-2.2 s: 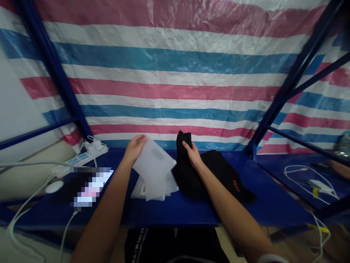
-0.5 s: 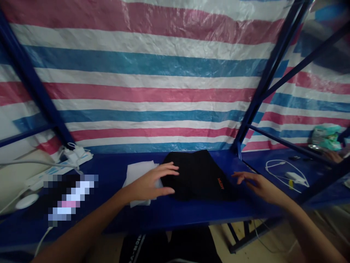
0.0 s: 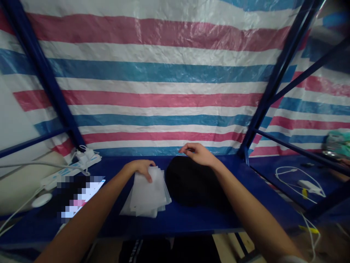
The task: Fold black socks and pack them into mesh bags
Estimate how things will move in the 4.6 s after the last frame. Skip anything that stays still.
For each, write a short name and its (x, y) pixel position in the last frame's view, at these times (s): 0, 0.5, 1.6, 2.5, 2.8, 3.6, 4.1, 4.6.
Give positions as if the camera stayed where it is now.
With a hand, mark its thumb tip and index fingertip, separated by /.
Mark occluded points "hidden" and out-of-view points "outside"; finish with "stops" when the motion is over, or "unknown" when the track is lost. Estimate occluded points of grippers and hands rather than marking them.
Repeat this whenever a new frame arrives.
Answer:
stack of white mesh bags: (147, 192) (141, 145) (153, 160) (152, 159) (152, 159) (148, 158) stops
left hand: (150, 182)/(155, 171) (136, 147)/(133, 143) (147, 164)/(147, 159) (147, 156)/(143, 150) (145, 156)/(141, 150) (140, 154)/(140, 155) (136, 154)/(136, 153) (138, 154)/(138, 153)
right hand: (184, 153)/(181, 153) (164, 146)/(165, 143) (163, 161)/(163, 150) (161, 156)/(163, 149) (161, 157)/(165, 148) (161, 157)/(161, 157) (159, 161)/(161, 152) (164, 157)/(164, 156)

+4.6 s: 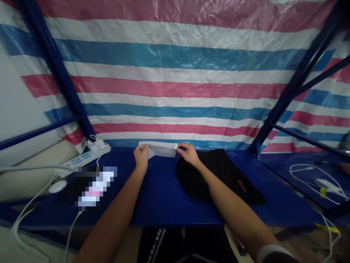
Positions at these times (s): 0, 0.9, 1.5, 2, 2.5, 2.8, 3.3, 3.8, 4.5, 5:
stack of white mesh bags: (159, 150) (161, 151) (162, 152) (160, 150) (152, 160) (147, 159) (144, 158) (138, 160) (135, 158) (135, 158)
pile of black socks: (219, 177) (219, 177) (219, 177) (219, 177) (219, 177) (219, 177) (219, 177) (216, 175) (194, 152) (197, 152)
left hand: (148, 145)/(147, 144) (150, 145)/(148, 140) (149, 145)/(147, 140) (149, 147)/(147, 144) (158, 151)/(154, 145) (170, 158)/(161, 151) (169, 159)/(165, 154) (158, 162)/(159, 157) (165, 154)/(168, 141) (180, 154)/(184, 152)
right hand: (175, 149)/(175, 147) (176, 147)/(175, 148) (177, 145)/(178, 149) (176, 144)/(178, 148) (174, 148)/(175, 150) (173, 147)/(175, 150) (182, 139)/(180, 141) (204, 204)/(204, 165) (175, 163)/(178, 146) (214, 166)/(208, 163)

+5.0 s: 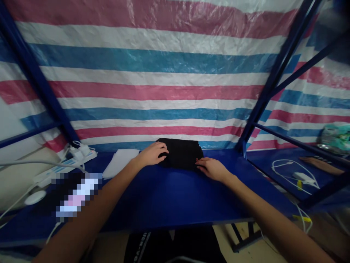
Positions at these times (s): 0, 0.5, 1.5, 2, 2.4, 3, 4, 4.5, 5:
black sock: (181, 155) (185, 174) (167, 198) (156, 211) (154, 207) (160, 195) (168, 188) (166, 184) (170, 189)
left hand: (165, 157)/(170, 155) (160, 178)/(164, 175) (149, 189)/(149, 185) (123, 235)/(144, 229) (148, 197)/(151, 182) (161, 191)/(157, 185) (162, 191)/(162, 188) (163, 193)/(166, 184) (164, 184)/(166, 185)
right hand: (199, 167)/(194, 164) (216, 186)/(208, 180) (186, 187)/(184, 179) (163, 206)/(163, 184) (149, 213)/(144, 193) (169, 192)/(170, 180) (178, 192)/(170, 193) (173, 186)/(173, 183) (176, 182)/(176, 183)

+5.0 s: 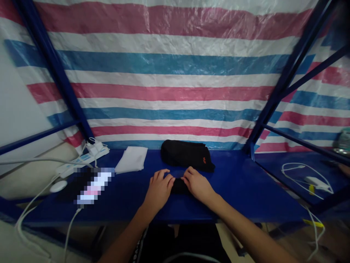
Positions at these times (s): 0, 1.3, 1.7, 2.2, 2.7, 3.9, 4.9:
single white mesh bag: hidden (133, 155) (161, 133) (182, 150) (176, 147) (173, 148) (171, 152)
black sock: (178, 185) (175, 176) (176, 163) (180, 164) (181, 158) (182, 160) (184, 161)
left hand: (173, 180)/(174, 181) (135, 164)/(136, 162) (164, 148)/(167, 146) (174, 159)/(176, 159) (162, 153)/(162, 149) (163, 158)/(171, 146) (173, 163)/(176, 153)
right hand: (184, 178)/(183, 180) (180, 183)/(178, 169) (175, 175)/(181, 144) (177, 172)/(178, 156) (190, 160)/(192, 148) (186, 161)/(190, 152) (185, 168)/(183, 154)

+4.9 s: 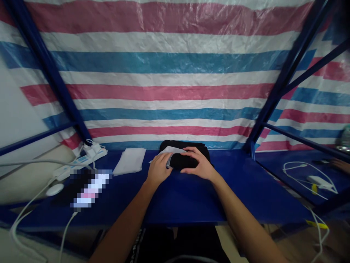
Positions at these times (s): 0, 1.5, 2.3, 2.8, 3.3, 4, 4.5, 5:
single white mesh bag: (169, 153) (176, 154) (175, 170) (174, 172) (173, 169) (142, 161) (120, 158) (97, 155)
black sock: (182, 162) (180, 158) (174, 168) (174, 171) (173, 168) (142, 163) (121, 159) (100, 156)
left hand: (171, 164)/(174, 154) (180, 165)/(186, 162) (167, 157)/(171, 152) (180, 164)/(183, 160) (172, 158)/(175, 158) (133, 155)/(134, 156) unknown
right hand: (183, 170)/(181, 155) (189, 157)/(185, 155) (184, 160)/(187, 156) (183, 164)/(187, 159) (185, 160)/(192, 157) (189, 153)/(191, 152) (188, 154)/(189, 153) (190, 168)/(191, 159)

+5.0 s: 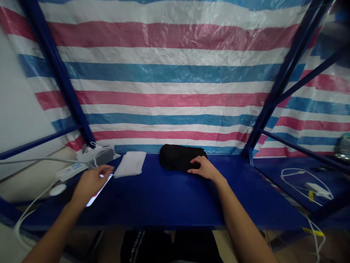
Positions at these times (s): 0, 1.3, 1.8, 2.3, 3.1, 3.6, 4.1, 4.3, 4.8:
black sock: hidden (189, 176) (184, 195) (174, 202) (162, 212) (168, 196) (172, 167) (172, 187) (172, 187)
right hand: (189, 172)/(190, 163) (218, 181)/(212, 179) (212, 181)/(208, 179) (198, 194)/(193, 187) (162, 223)/(150, 201) (175, 186)/(177, 180) (184, 175)/(179, 172) (183, 200)/(182, 196) (182, 196)/(174, 190)

